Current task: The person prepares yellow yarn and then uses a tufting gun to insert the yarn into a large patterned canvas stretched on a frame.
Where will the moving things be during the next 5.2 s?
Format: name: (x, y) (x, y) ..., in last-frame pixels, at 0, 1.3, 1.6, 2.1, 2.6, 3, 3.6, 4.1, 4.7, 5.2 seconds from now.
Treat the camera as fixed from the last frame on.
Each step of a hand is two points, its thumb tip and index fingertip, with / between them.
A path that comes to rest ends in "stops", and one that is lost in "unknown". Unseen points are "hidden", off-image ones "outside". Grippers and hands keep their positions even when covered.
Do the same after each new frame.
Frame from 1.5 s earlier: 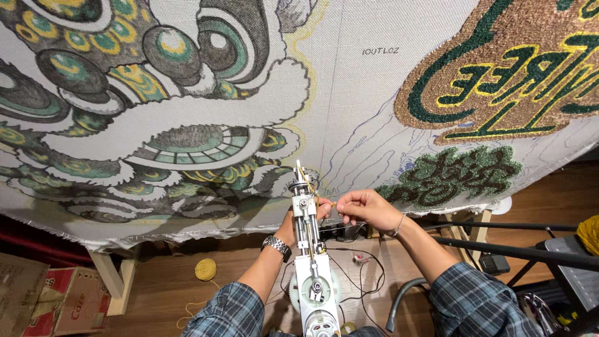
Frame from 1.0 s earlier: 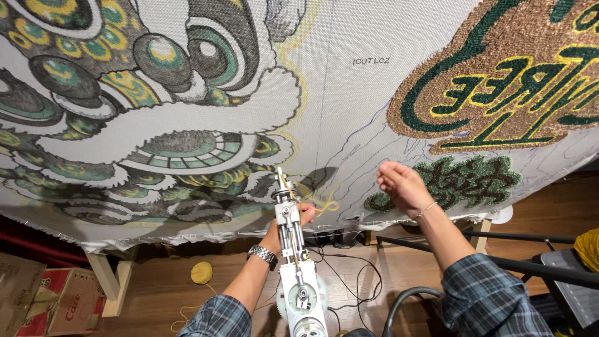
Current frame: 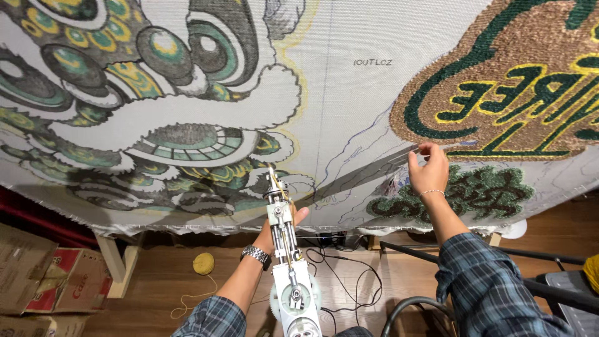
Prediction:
white and blue tufting gun: (291, 271) (313, 233) (312, 240) (301, 233) (304, 229) (311, 225) (335, 232) (367, 250) (356, 241) (334, 234)
yellow yarn strand: hidden (349, 170) (364, 180) (363, 188) (278, 173) (278, 173) (286, 184) (326, 189) (323, 176) (318, 174)
left hand: (307, 211)/(288, 225) (253, 205)/(253, 211) (257, 206)/(254, 214) (246, 204)/(244, 214) (249, 207)/(247, 196) (254, 205)/(255, 205) (265, 218)/(271, 218) (286, 233)/(295, 229) (297, 207)/(292, 218) (289, 194)/(280, 204)
right hand: (412, 152)/(422, 148) (436, 190)/(433, 193) (452, 208)/(450, 213) (445, 221)/(447, 228) (327, 241)/(331, 234) (312, 250)/(322, 229) (371, 274)/(358, 269) (408, 308)/(384, 295) (359, 295)/(347, 282) (318, 277)/(319, 285)

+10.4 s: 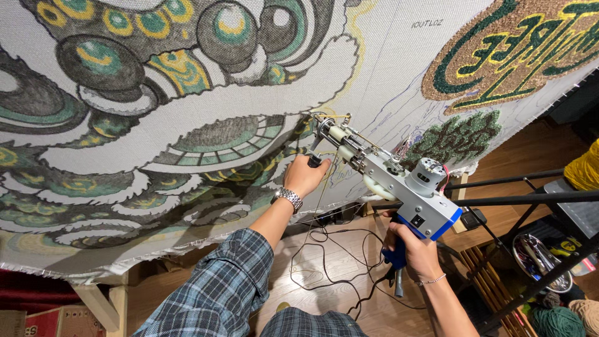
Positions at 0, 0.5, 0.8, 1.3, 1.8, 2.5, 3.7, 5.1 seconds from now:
white and blue tufting gun: (394, 183) (393, 183) (393, 182) (381, 171) (362, 159) (350, 151) (346, 148) (393, 167)
yellow yarn strand: (359, 136) (359, 135) (359, 134) (350, 123) (333, 109) (322, 97) (317, 91) (330, 105)
left hand: (330, 162)/(318, 176) (329, 161)/(317, 175) (329, 160)/(317, 172) (323, 149)/(311, 163) (317, 137)/(307, 144) (320, 134)/(316, 140) (315, 129)/(313, 131) (343, 150)/(342, 157)
right hand: (393, 224)/(385, 220) (392, 222)/(385, 218) (392, 221)/(385, 216) (380, 210)/(381, 213) (360, 196)/(361, 190) (362, 190)/(369, 186) (359, 184)/(365, 178) (409, 213)/(407, 211)

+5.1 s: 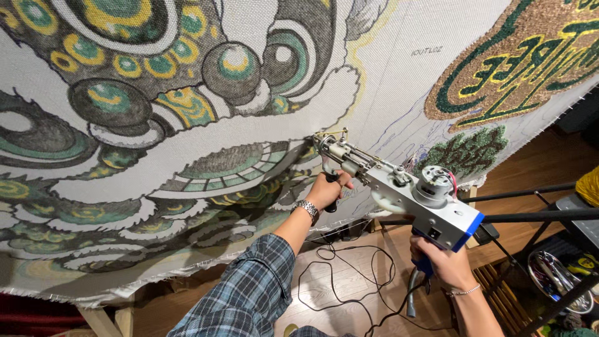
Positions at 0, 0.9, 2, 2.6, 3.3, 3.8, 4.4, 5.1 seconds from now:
white and blue tufting gun: (401, 194) (409, 206) (425, 206) (418, 205) (417, 201) (419, 203) (419, 204) (415, 208)
left hand: (350, 176)/(349, 182) (355, 188)/(352, 195) (315, 148)/(312, 147) (314, 141)/(311, 144) (314, 142)/(311, 143) (318, 143)/(313, 145) (308, 138)/(305, 138) (310, 133)/(304, 136)
right hand: (419, 242)/(417, 239) (420, 250)/(418, 253) (432, 250)/(432, 255) (426, 252)/(425, 256) (426, 249)/(418, 237) (428, 252)/(425, 245) (426, 252)/(419, 239) (426, 255)/(418, 239)

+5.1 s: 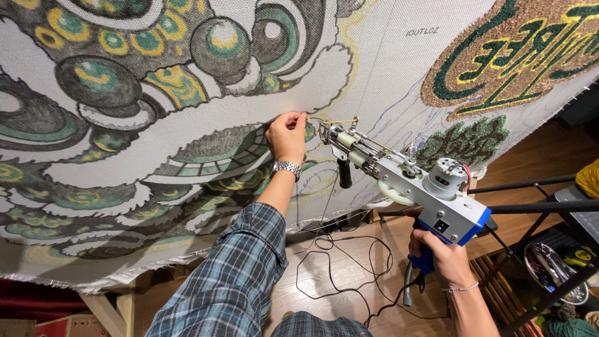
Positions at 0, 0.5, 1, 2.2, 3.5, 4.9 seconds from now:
white and blue tufting gun: (409, 187) (400, 182) (405, 187) (407, 183) (364, 167) (355, 162)
yellow yarn strand: (332, 121) (329, 120) (332, 123) (333, 121) (322, 103) (317, 96)
left hand: (304, 113)/(298, 116) (307, 118)/(298, 118) (322, 161)/(315, 141) (351, 170)/(347, 171) (326, 150)/(320, 154) (308, 140)/(314, 137)
right hand: (418, 233)/(411, 218) (412, 227)/(413, 226) (412, 229)/(413, 231) (413, 224)/(410, 222) (372, 205)/(379, 189) (357, 201)/(359, 190)

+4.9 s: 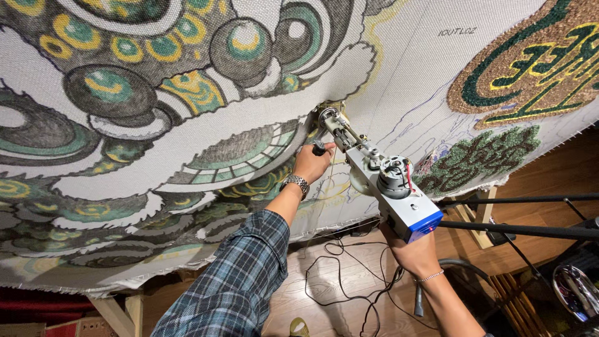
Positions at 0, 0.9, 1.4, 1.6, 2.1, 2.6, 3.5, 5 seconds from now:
white and blue tufting gun: (380, 180) (383, 182) (412, 199) (434, 210) (439, 214) (428, 211) (420, 202) (382, 186)
yellow yarn strand: (342, 107) (349, 109) (349, 125) (356, 136) (362, 137) (356, 140) (350, 131) (347, 112)
left hand: (328, 152)/(334, 148) (333, 153)/(336, 149) (359, 172)/(358, 175) (367, 180)/(368, 183) (371, 184)/(373, 179) (363, 193)/(363, 197) (354, 185)/(359, 180) (333, 152)/(331, 150)
right hand: (383, 225)/(385, 212) (385, 230)/(387, 216) (423, 250)/(420, 245) (443, 264)/(434, 243) (446, 266)/(435, 253) (439, 262)/(433, 256) (427, 250)/(427, 250) (378, 232)/(383, 223)

